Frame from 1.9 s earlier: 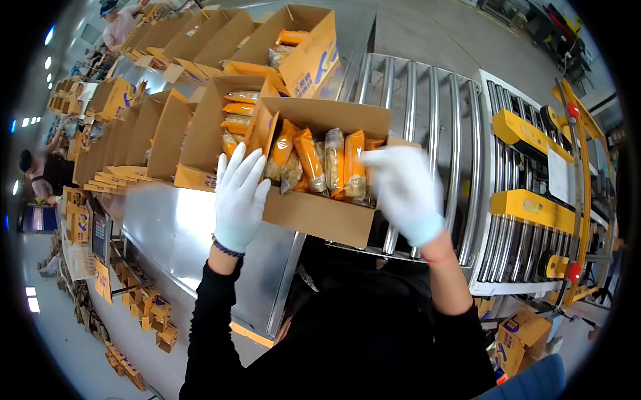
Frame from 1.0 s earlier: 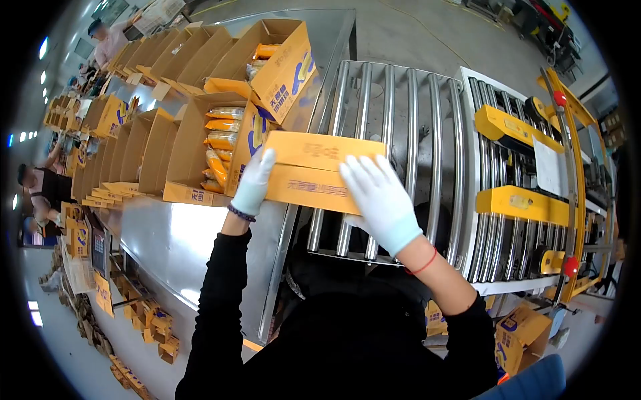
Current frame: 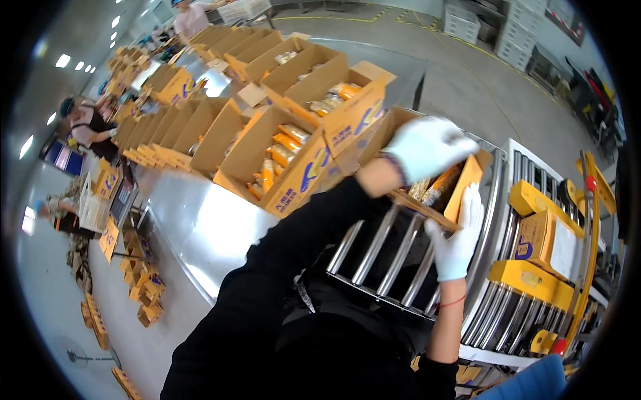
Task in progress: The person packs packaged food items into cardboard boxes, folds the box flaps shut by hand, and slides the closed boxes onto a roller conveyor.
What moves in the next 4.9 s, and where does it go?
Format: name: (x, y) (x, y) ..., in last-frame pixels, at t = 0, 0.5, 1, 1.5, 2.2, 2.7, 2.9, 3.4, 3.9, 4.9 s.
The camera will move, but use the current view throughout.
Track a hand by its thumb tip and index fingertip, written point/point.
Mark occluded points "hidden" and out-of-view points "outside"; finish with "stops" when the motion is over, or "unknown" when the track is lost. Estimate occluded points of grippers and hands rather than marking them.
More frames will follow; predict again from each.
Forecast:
orange cardboard snack box: (429, 172) (421, 171) (521, 220) (547, 248) hidden hidden hidden hidden hidden hidden
orange cardboard snack box: (272, 160) (272, 160) (272, 160) (375, 200) (401, 208) (538, 225) (546, 241) (546, 241) hidden hidden
orange cardboard snack box: (339, 102) (339, 102) (339, 102) (339, 102) (339, 102) (339, 102) (351, 101) (406, 176) (449, 186) (547, 250)
orange cardboard snack box: (220, 140) (220, 140) (220, 140) (220, 140) (220, 140) (220, 140) (220, 140) (220, 140) (220, 140) (354, 182)
left hand: (459, 147)/(445, 140) (402, 136)/(387, 127) (472, 230)/(466, 213) (336, 217)/(325, 200) (363, 181)/(361, 170) (394, 128)/(385, 111) (354, 127)/(347, 129) (401, 162)/(393, 159) (435, 163)/(425, 148) (293, 148)/(297, 144)
right hand: (433, 227)/(462, 190) (452, 181)/(468, 139) (486, 219)/(507, 185) (382, 251)/(391, 212) (406, 255)/(424, 206) (497, 221)/(516, 196) (463, 224)/(471, 204) (431, 208)/(439, 175) (449, 227)/(473, 183) (390, 247)/(386, 222)

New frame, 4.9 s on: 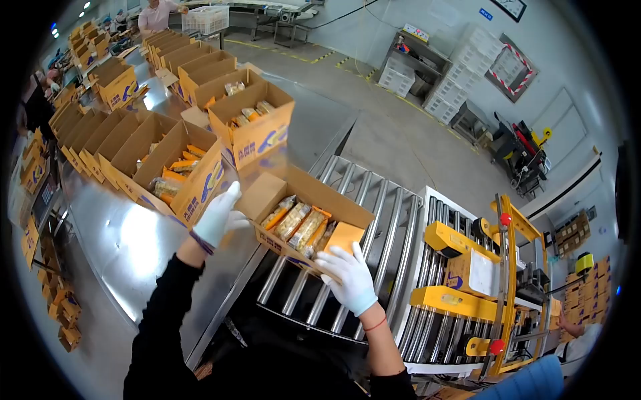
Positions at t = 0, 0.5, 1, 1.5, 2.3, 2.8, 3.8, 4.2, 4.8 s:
orange cardboard snack box: (306, 222) (304, 219) (440, 252) (465, 274) hidden hidden hidden hidden hidden
orange cardboard snack box: (252, 122) (252, 122) (252, 122) (304, 184) (326, 224) (438, 256) hidden hidden hidden
orange cardboard snack box: (180, 170) (180, 170) (180, 170) (180, 170) (180, 170) (180, 170) (293, 219) (262, 232) (417, 241)
left hand: (237, 183)/(238, 179) (294, 192)/(286, 179) (377, 253)/(378, 239) (270, 196)/(270, 186) (305, 198)/(306, 191) (297, 221)/(294, 197) (298, 232)/(281, 232) (294, 190)/(281, 185) (391, 252)/(391, 244)
right hand: (323, 279)/(320, 258) (325, 250)/(347, 210) (387, 254)/(411, 228) (355, 247)/(388, 221) (341, 270)/(366, 231) (419, 256)/(438, 234) (296, 267)/(292, 251) (289, 268)/(315, 228) (398, 248)/(417, 222)

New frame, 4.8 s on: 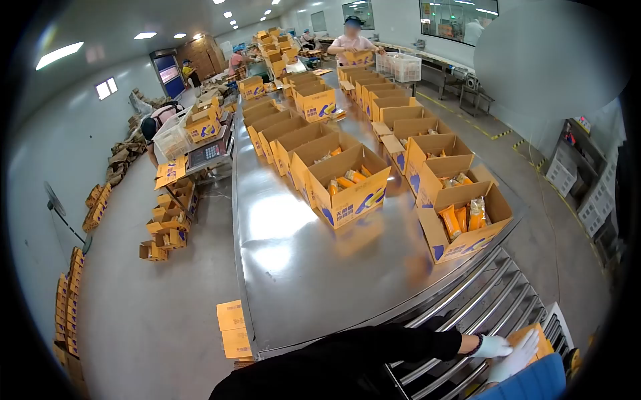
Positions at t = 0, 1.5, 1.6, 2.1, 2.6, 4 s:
orange cardboard snack box: (463, 220) (478, 304) (478, 299) (473, 307) (479, 315) (486, 304)
left hand: (502, 351)/(505, 344) (505, 241)/(508, 234) (492, 221)/(496, 225) (474, 270)/(488, 260) (507, 267)/(496, 267) (451, 329)/(455, 323)
right hand: (507, 351)/(535, 331) (483, 340)/(486, 325) (459, 344)/(474, 326) (462, 345)/(471, 335) (484, 330)/(489, 321) (478, 321)/(512, 298)

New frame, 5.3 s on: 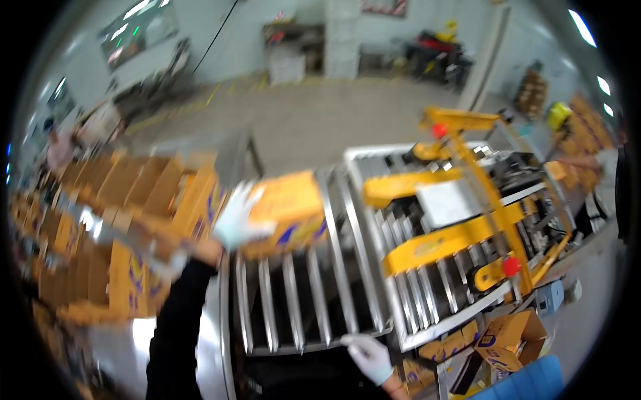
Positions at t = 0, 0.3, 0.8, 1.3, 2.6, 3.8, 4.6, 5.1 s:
orange cardboard snack box: (282, 212) (297, 208) (299, 199) (310, 260) (308, 248) (312, 259) (317, 272) (335, 270)
left hand: (271, 229)/(260, 189) (289, 193)/(282, 173) (289, 179)/(280, 176) (272, 220)/(284, 223) (271, 246)/(276, 244) (275, 251)/(277, 236) (266, 275)/(275, 274) (284, 287)/(303, 269)
right hand: (348, 347)/(345, 338) (313, 320)/(312, 296) (308, 230)/(307, 219) (295, 269)/(303, 240) (303, 230)/(316, 235) (306, 242)/(307, 232) (321, 236)/(320, 225) (371, 251)/(375, 225)

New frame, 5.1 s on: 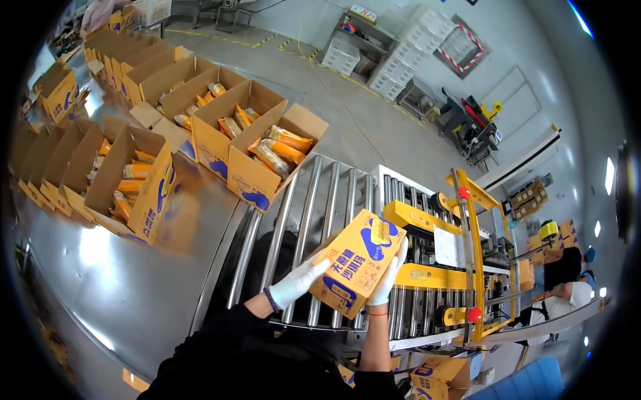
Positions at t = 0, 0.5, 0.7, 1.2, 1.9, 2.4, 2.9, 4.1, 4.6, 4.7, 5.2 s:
orange cardboard snack box: (357, 262) (339, 233) (340, 228) (336, 204) (424, 238) (441, 247) hidden hidden hidden hidden hidden
orange cardboard snack box: (275, 155) (275, 155) (275, 155) (275, 155) (358, 187) (371, 198) stops
orange cardboard snack box: (132, 182) (132, 182) (132, 182) (132, 182) (132, 182) (132, 182) (132, 182) (218, 251) (270, 254) (284, 255) (360, 262)
left hand: (326, 261)/(335, 251) (308, 267)/(334, 251) (304, 254)/(334, 242) (287, 191)/(282, 178) (362, 240)/(377, 224) (300, 309)/(297, 308) (304, 313)/(302, 312) (214, 228)/(208, 224) (246, 236)/(229, 240) (243, 236)/(232, 229) (285, 240)/(284, 228)
right hand: (398, 259)/(403, 240) (311, 313)/(300, 306) (381, 224)/(385, 205) (340, 215)/(353, 191) (393, 240)/(405, 220) (316, 306)/(315, 311) (313, 310)/(310, 312) (299, 304)/(305, 287) (287, 273)/(288, 250) (274, 253)/(282, 213) (335, 289)/(356, 247)

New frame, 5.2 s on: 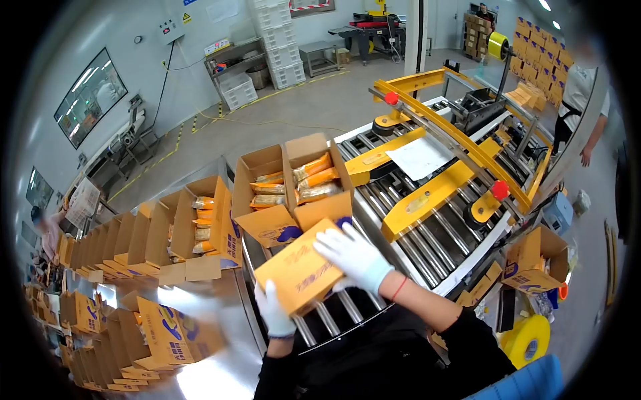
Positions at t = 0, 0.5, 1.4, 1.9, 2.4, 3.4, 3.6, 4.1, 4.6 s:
orange cardboard snack box: (319, 178) (319, 178) (319, 178) (319, 178) (319, 178) (323, 215) (326, 214) (331, 227) (317, 278)
orange cardboard snack box: (264, 195) (264, 195) (301, 250) (295, 255) (365, 190) hidden hidden hidden hidden
orange cardboard snack box: (302, 265) (345, 208) (424, 172) hidden hidden hidden hidden hidden hidden
left hand: (269, 281)/(267, 272) (308, 218)/(303, 216) (283, 232)/(280, 217) (264, 238)/(246, 235) (333, 223)/(316, 216) (229, 213)/(239, 209) (248, 195)/(264, 202) (328, 286)/(333, 279) (234, 261)/(251, 247)
right hand: (338, 286)/(318, 244) (350, 236)/(334, 197) (319, 286)/(319, 242) (311, 245)/(303, 202) (339, 231)/(334, 198) (330, 281)/(313, 277) (329, 255)/(327, 225) (329, 280)/(331, 267) (323, 330)/(320, 314)

